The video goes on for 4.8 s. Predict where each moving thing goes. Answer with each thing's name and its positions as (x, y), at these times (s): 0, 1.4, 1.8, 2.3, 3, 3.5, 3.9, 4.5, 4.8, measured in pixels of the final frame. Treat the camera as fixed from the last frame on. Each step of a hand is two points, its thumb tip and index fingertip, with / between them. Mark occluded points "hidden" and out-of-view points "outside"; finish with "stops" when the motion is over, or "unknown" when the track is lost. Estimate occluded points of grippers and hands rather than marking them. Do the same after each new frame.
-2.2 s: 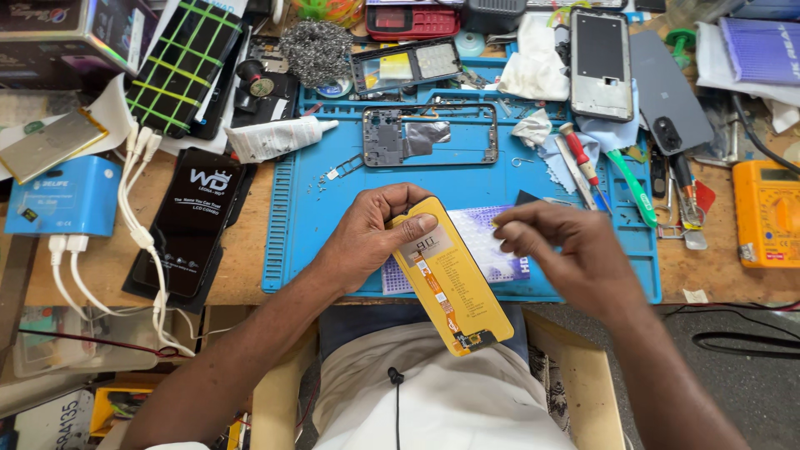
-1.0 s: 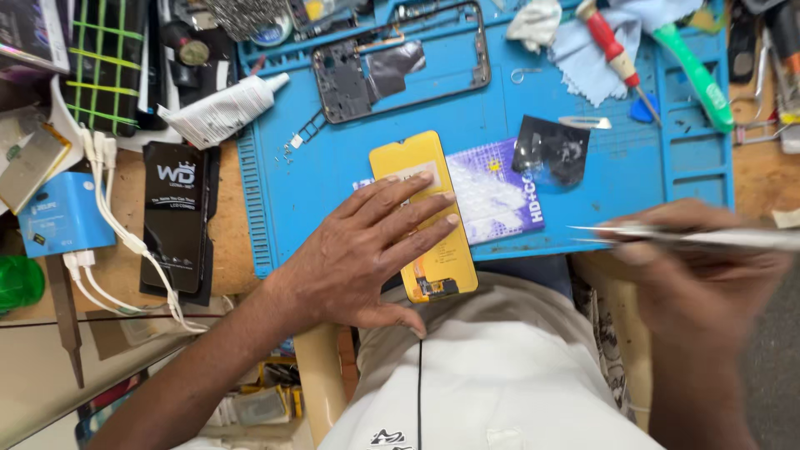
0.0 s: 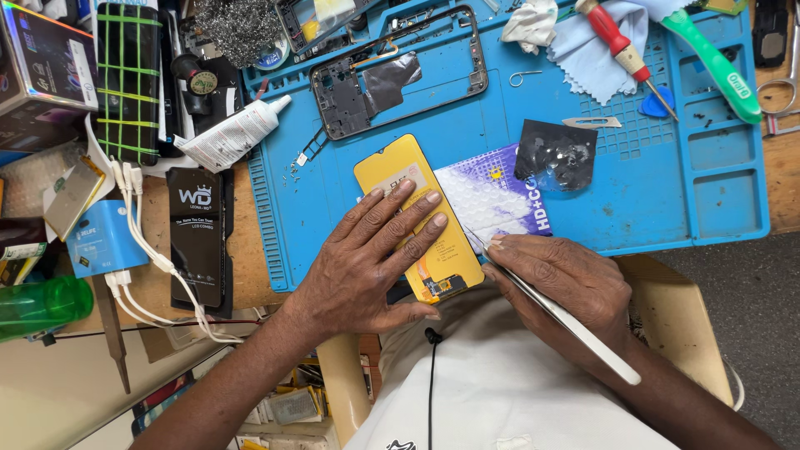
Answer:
yellow-backed phone display panel: (419, 219) (426, 238) (426, 239) (426, 240) (426, 243) (428, 255) stops
long metal tweezers: (555, 309) (522, 296) (511, 282) (510, 283) (499, 267) (505, 276) (501, 276) (492, 260) (514, 260)
left hand: (442, 325)/(444, 220) (445, 333)/(439, 225) (445, 334)/(441, 227) (445, 334)/(441, 227) (445, 340)/(444, 229) (438, 355)/(434, 225) (441, 343)/(432, 223) stops
right hand: (492, 268)/(496, 245) (477, 253)/(478, 232) (471, 245)/(472, 224) (469, 242)/(470, 221) (463, 237)/(463, 211) (465, 241)/(465, 217) (460, 240)/(462, 212) (460, 237)/(460, 211) (467, 238)/(467, 211)

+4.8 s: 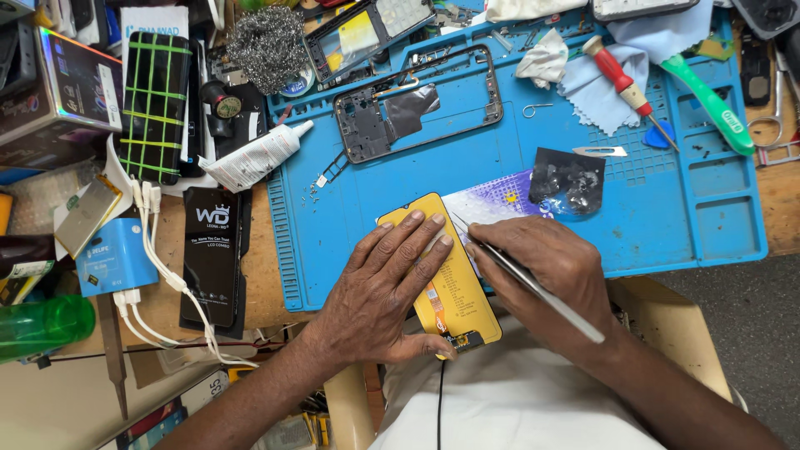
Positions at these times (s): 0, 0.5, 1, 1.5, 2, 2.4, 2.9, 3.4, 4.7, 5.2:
yellow-backed phone display panel: (439, 275) (439, 276) (438, 278) (438, 278) (437, 280) (437, 275) (430, 272) (429, 268) (454, 173) (468, 181)
long metal tweezers: (529, 280) (525, 279) (525, 280) (514, 269) (509, 261) (575, 275) (689, 248) stops
light blue cleaning cloth with zigzag edges: (604, 90) (604, 90) (604, 90) (604, 90) (604, 90) (604, 90) (604, 90) (586, 82) (507, 208) (506, 204)
left hand: (454, 359)/(445, 241) (454, 358)/(444, 242) (453, 359)/(444, 243) (453, 358)/(445, 245) (453, 357)/(444, 246) (450, 314)/(435, 229) (434, 234)/(416, 188) (419, 204)/(411, 201) (429, 135)/(425, 121) (439, 143)/(435, 128)
right hand: (480, 258)/(481, 232) (477, 254)/(478, 228) (474, 248)/(475, 224) (468, 242)/(469, 215) (466, 237)/(468, 212) (513, 245)/(516, 223) (646, 164)/(693, 160) (582, 92)/(587, 74) (483, 162)/(490, 157) (493, 164)/(503, 157)

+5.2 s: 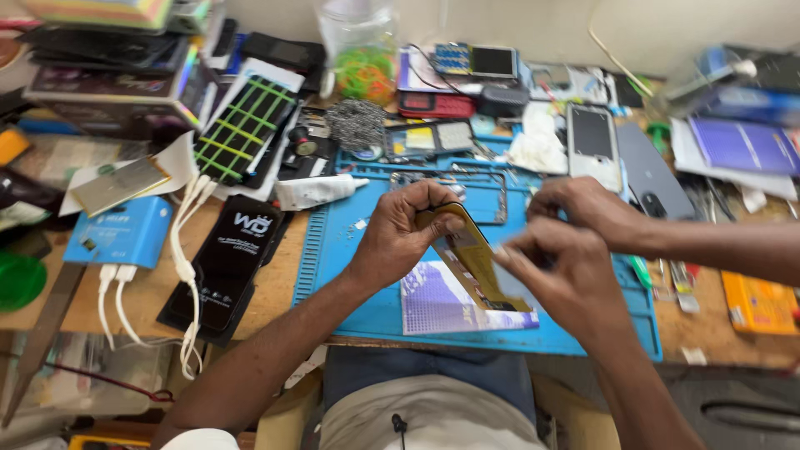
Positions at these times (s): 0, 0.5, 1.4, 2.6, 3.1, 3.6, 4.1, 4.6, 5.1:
yellow-backed phone display panel: (472, 259) (475, 258) (484, 262) (475, 257) (487, 247) (480, 248) (483, 250) (459, 264) (449, 262)
light blue cleaning cloth with zigzag edges: (510, 275) (505, 270) (566, 257) (487, 250) (546, 248) (540, 244) (549, 215) (553, 233) (525, 260)
left hand: (459, 226)/(458, 215) (457, 226)/(456, 214) (465, 233)/(463, 219) (466, 242)/(463, 222) (494, 235)/(488, 221) (498, 233)/(496, 220) (512, 228)/(503, 206) (499, 244)/(482, 203) (501, 248)/(484, 204)
right hand: (494, 251)/(499, 250) (490, 248)/(493, 244) (568, 235)/(572, 215) (486, 225)/(493, 221) (547, 230)/(555, 216) (517, 221)/(522, 210) (543, 202)/(542, 189) (533, 220)/(544, 214) (520, 242)/(518, 241)

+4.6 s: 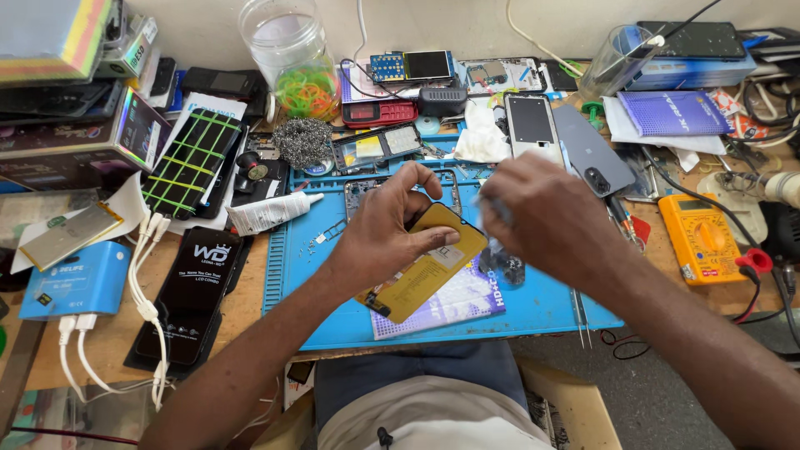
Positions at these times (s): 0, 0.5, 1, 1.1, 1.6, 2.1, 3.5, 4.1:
yellow-backed phone display panel: (420, 262) (409, 262) (417, 266) (414, 264) (416, 270) (409, 265) (398, 273) (373, 269)
light blue cleaning cloth with zigzag edges: (496, 219) (477, 249) (474, 247) (475, 254) (474, 250) (476, 252) (407, 270) (364, 266)
left hand: (455, 237)/(433, 200) (457, 241)/(435, 201) (454, 237)/(441, 190) (453, 237)/(443, 188) (452, 240)/(442, 190) (444, 231)/(427, 188) (410, 281)/(406, 270) (411, 273)/(405, 269)
right hand: (483, 209)/(492, 202) (476, 232)/(474, 231) (466, 226)/(467, 223) (465, 227)/(466, 226) (466, 232)/(471, 231) (473, 241)/(472, 240) (424, 278)/(412, 263) (378, 273)/(379, 264)

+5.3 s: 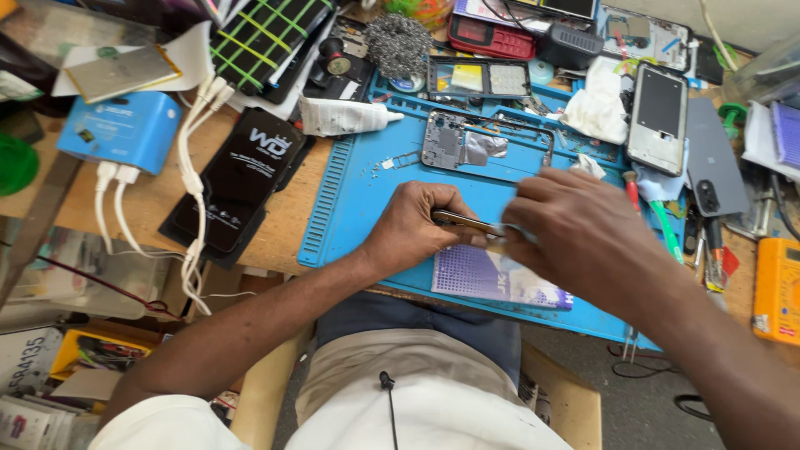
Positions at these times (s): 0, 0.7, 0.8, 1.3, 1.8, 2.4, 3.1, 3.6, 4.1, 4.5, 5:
yellow-backed phone display panel: (481, 229) (494, 241) (490, 242) (505, 245) (529, 255) (450, 187) (446, 132) (463, 134) (507, 152) (424, 135) (574, 123)
light blue cleaning cloth with zigzag edges: (515, 240) (607, 265) (640, 284) (588, 280) (587, 269) (649, 220) (628, 231) stops
silver phone body with black panel: (658, 117) (658, 117) (658, 117) (658, 117) (658, 117) (658, 117) (658, 117) (642, 117) (723, 162) (750, 200) (775, 253)
left hand: (478, 240)/(468, 231) (464, 239)/(473, 229) (462, 240)/(471, 230) (484, 241)/(485, 230) (517, 245)/(520, 237) (440, 166)/(452, 135) (420, 122)/(423, 86) (441, 125)/(440, 82) (491, 129)/(500, 94) (416, 108)/(426, 85) (580, 99)/(591, 76)
right hand: (509, 241)/(513, 228) (597, 259)/(602, 246) (606, 256)/(617, 245) (571, 260)/(580, 250) (566, 262)/(575, 252) (655, 206)/(673, 181) (615, 242)/(624, 221) (586, 150)/(659, 116) (664, 214)/(780, 181) (675, 247)/outside (699, 298)/outside

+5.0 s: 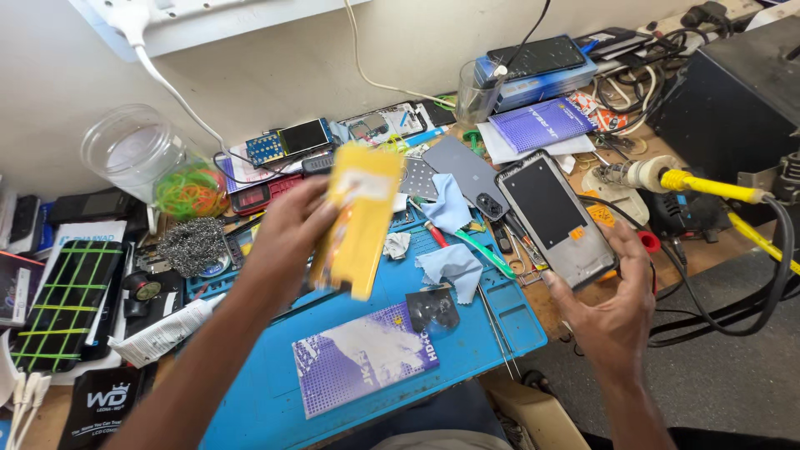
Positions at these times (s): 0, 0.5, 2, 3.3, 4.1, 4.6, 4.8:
yellow-backed phone display panel: (356, 220) (429, 167) (396, 186) stops
light blue cleaning cloth with zigzag edges: (450, 269) (450, 269) (450, 269) (333, 353) (356, 339) (311, 369) (365, 347)
silver phone body with black panel: (555, 219) (549, 257) (355, 357) (356, 348) stops
left hand: (345, 204)/(351, 179) (447, 143)/(448, 136) (340, 424)/(299, 332) (336, 383)/(319, 319) stops
right hand: (549, 276)/(621, 221) (550, 315)/(618, 257) (485, 316)/(486, 291) (368, 343)/(338, 338) (377, 321)/(352, 320) (340, 366)/(308, 363) (377, 338)/(350, 332)

